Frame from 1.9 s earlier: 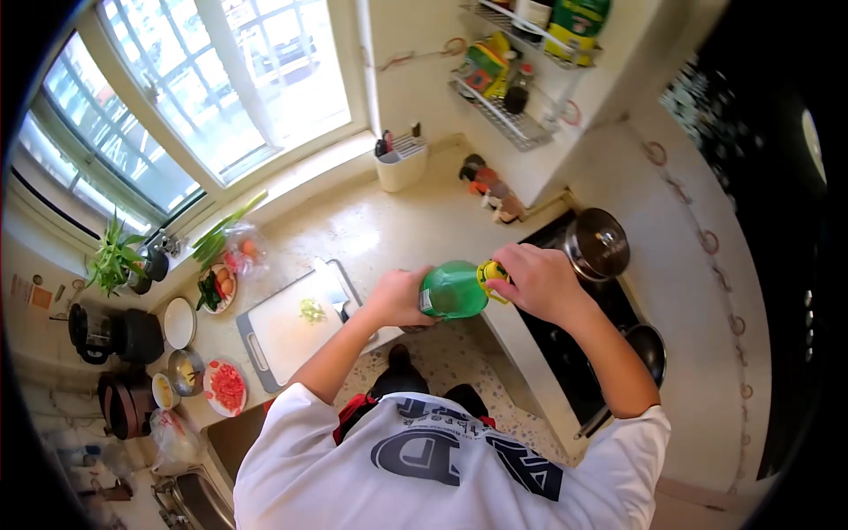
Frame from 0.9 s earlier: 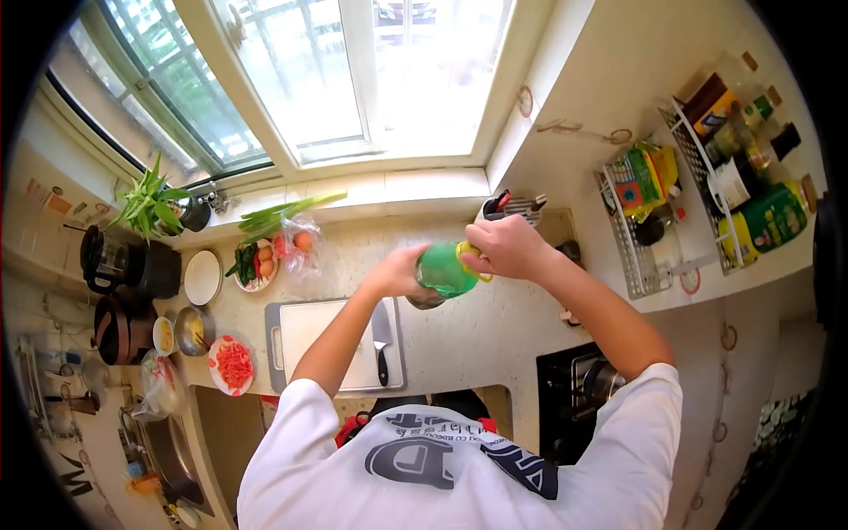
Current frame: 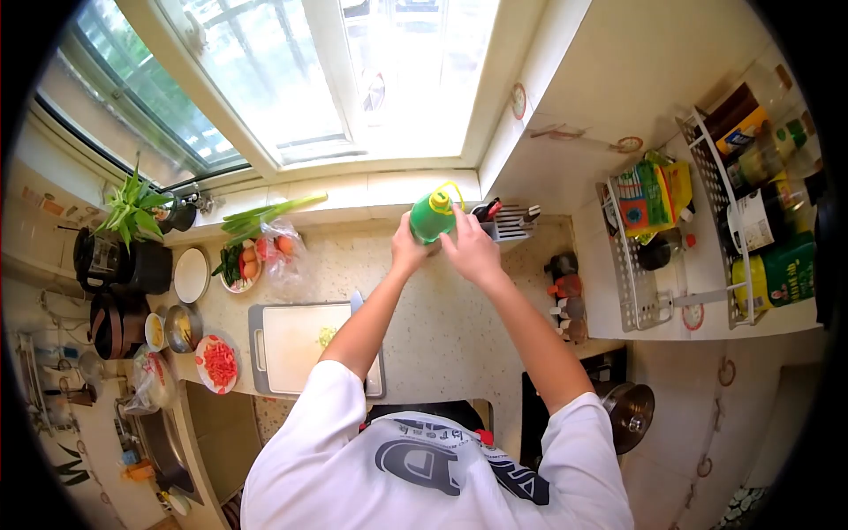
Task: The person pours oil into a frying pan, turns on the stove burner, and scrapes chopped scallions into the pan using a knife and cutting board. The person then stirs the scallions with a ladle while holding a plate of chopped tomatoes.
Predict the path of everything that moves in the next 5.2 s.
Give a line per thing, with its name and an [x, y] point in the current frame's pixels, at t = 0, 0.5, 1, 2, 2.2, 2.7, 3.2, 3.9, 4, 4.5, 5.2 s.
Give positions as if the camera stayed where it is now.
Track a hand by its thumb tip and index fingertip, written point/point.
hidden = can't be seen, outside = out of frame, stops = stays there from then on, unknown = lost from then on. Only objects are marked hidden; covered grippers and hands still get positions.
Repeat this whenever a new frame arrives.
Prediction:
black frying pan: [589, 520] [589, 520] [589, 520] outside outside outside outside outside outside outside outside
left hand: [440, 239]/[418, 213] [419, 279]/[402, 251] [479, 443]/[492, 434] outside outside outside outside outside outside outside outside
right hand: [443, 237]/[456, 206] [453, 294]/[472, 257] [506, 463]/[515, 455] outside outside outside outside outside outside outside outside

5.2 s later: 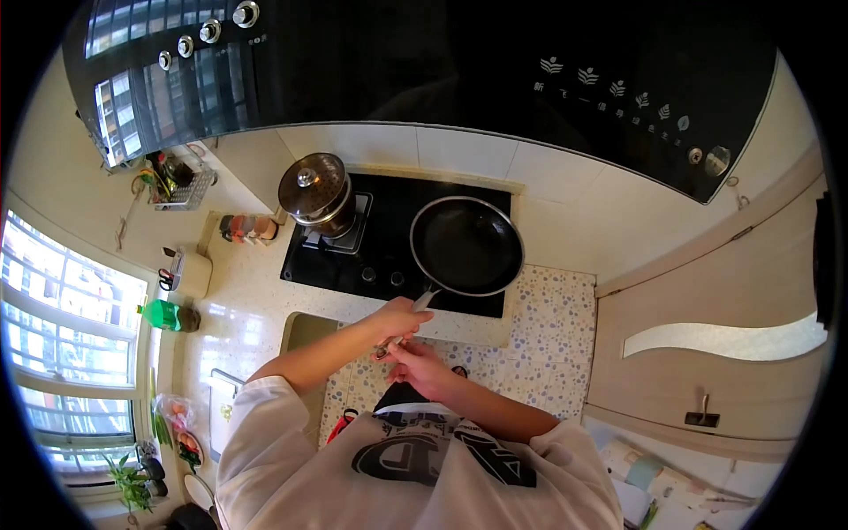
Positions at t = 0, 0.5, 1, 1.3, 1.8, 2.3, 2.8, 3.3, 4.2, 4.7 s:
black frying pan: [466, 246] [461, 225] [481, 236] [459, 246] [465, 220] [471, 233] [460, 230] [464, 229] stops
left hand: [432, 313]/[420, 323] [421, 316]/[408, 322] [440, 316]/[430, 320] [422, 320]/[409, 327] [428, 314]/[416, 320] [440, 309]/[431, 316] [439, 309]/[430, 317] [448, 304]/[438, 314] [463, 295]/[452, 309] [466, 294]/[456, 312]
right hand: [392, 343]/[382, 348] [385, 346]/[381, 347] [397, 347]/[396, 354] [382, 349]/[373, 353] [392, 345]/[388, 347] [402, 341]/[400, 349] [410, 340]/[408, 346] [421, 337]/[421, 344] [441, 333]/[441, 340] [446, 335]/[444, 340]

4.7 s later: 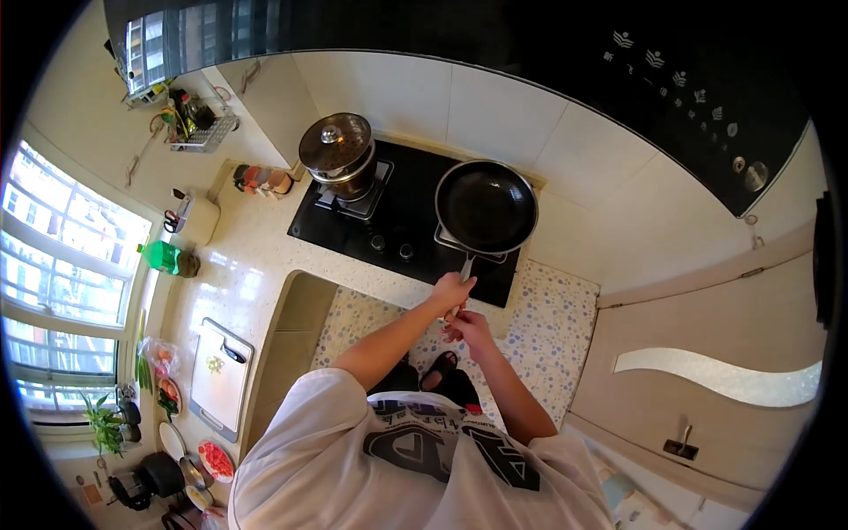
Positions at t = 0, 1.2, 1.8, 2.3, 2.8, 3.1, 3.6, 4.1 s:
left hand: [475, 278]/[462, 294] [470, 292]/[466, 296] [466, 288]/[468, 292] [363, 314]/[355, 293] [350, 305]/[346, 282] [350, 307]/[345, 283] unknown
right hand: [449, 315]/[446, 320] [369, 24]/outside [363, 261]/[351, 222] [392, 285]/[403, 276] [398, 248]/[412, 245] stops

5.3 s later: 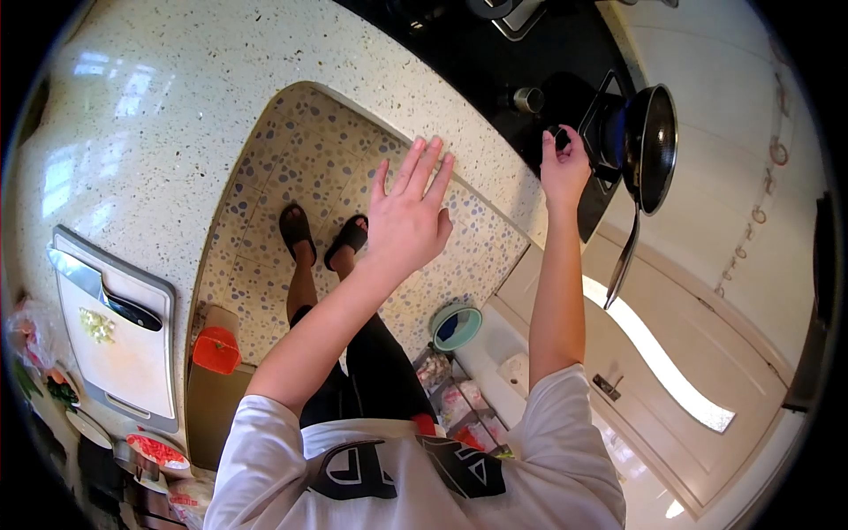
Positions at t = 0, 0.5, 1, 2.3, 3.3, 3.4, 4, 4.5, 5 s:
white cutting board with gray rim: [115, 329] [115, 329] [115, 329] [127, 331] [129, 334] [125, 335] [152, 335] [484, 317] [642, 203]
kitchen knife with black handle: [102, 290] [102, 290] [102, 290] [86, 280] [89, 285] [94, 297] [220, 394] [633, 417] [694, 294]
chopped scallions: [97, 325] [97, 325] [97, 325] [97, 325] [93, 323] [90, 324] [116, 348] [621, 337] [710, 223]
right hand: [545, 133]/[560, 129] [546, 132]/[563, 129] [540, 156]/[570, 142] [130, 327]/[126, 303] [142, 350]/[139, 326] [148, 359]/[145, 335] [302, 452]/[310, 435] [592, 453]/[607, 435] [668, 347]/[667, 328]

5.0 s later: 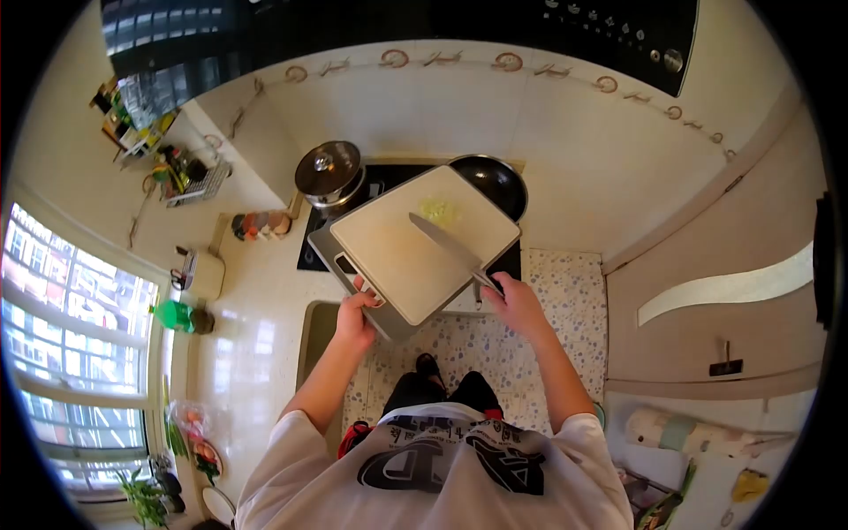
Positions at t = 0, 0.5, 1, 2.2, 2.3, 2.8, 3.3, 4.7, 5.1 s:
white cutting board with gray rim: [415, 250] [424, 226] [427, 220] [412, 210] [411, 208] stops
kitchen knife with black handle: [453, 250] [452, 220] [460, 206] [487, 195] [486, 195] [484, 199] [490, 200] [492, 198] [487, 188]
chopped scallions: [439, 212] [451, 192] [450, 188] [487, 183] [490, 184] [500, 175] stops
left hand: [371, 302]/[373, 266] [382, 261]/[386, 231] [386, 248]/[390, 222] [366, 219]/[373, 199] [364, 216]/[373, 195] [364, 208]/[372, 186] [372, 200]/[377, 181] stops
right hand: [486, 290]/[493, 281] [479, 253]/[487, 254] [485, 237]/[490, 238] [503, 222]/[505, 229] [503, 223]/[504, 233] [503, 224]/[501, 235] [508, 224]/[506, 241] [510, 217]/[506, 234] [502, 205]/[500, 217]

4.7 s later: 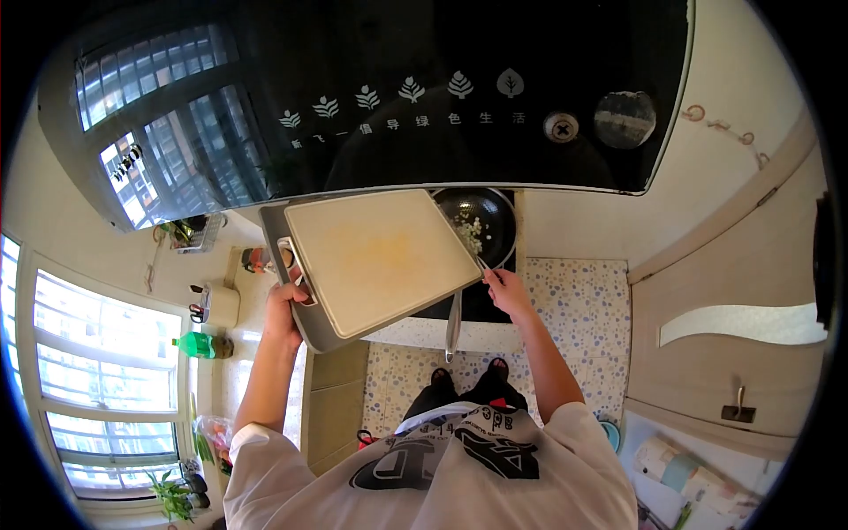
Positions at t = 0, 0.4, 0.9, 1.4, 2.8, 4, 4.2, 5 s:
kitchen knife with black handle: [468, 248] [459, 239] [453, 238] [468, 248] [500, 264] [481, 237] [476, 251] [476, 240]
left hand: [303, 296]/[312, 262] [304, 301]/[313, 268] [304, 307]/[313, 274] stops
right hand: [487, 271]/[485, 286] [475, 260]/[478, 269] [472, 269]/[476, 276] [481, 268]/[486, 278] [512, 280]/[513, 265] [495, 271]/[499, 272] [490, 273]/[495, 273] [498, 264]/[501, 274]

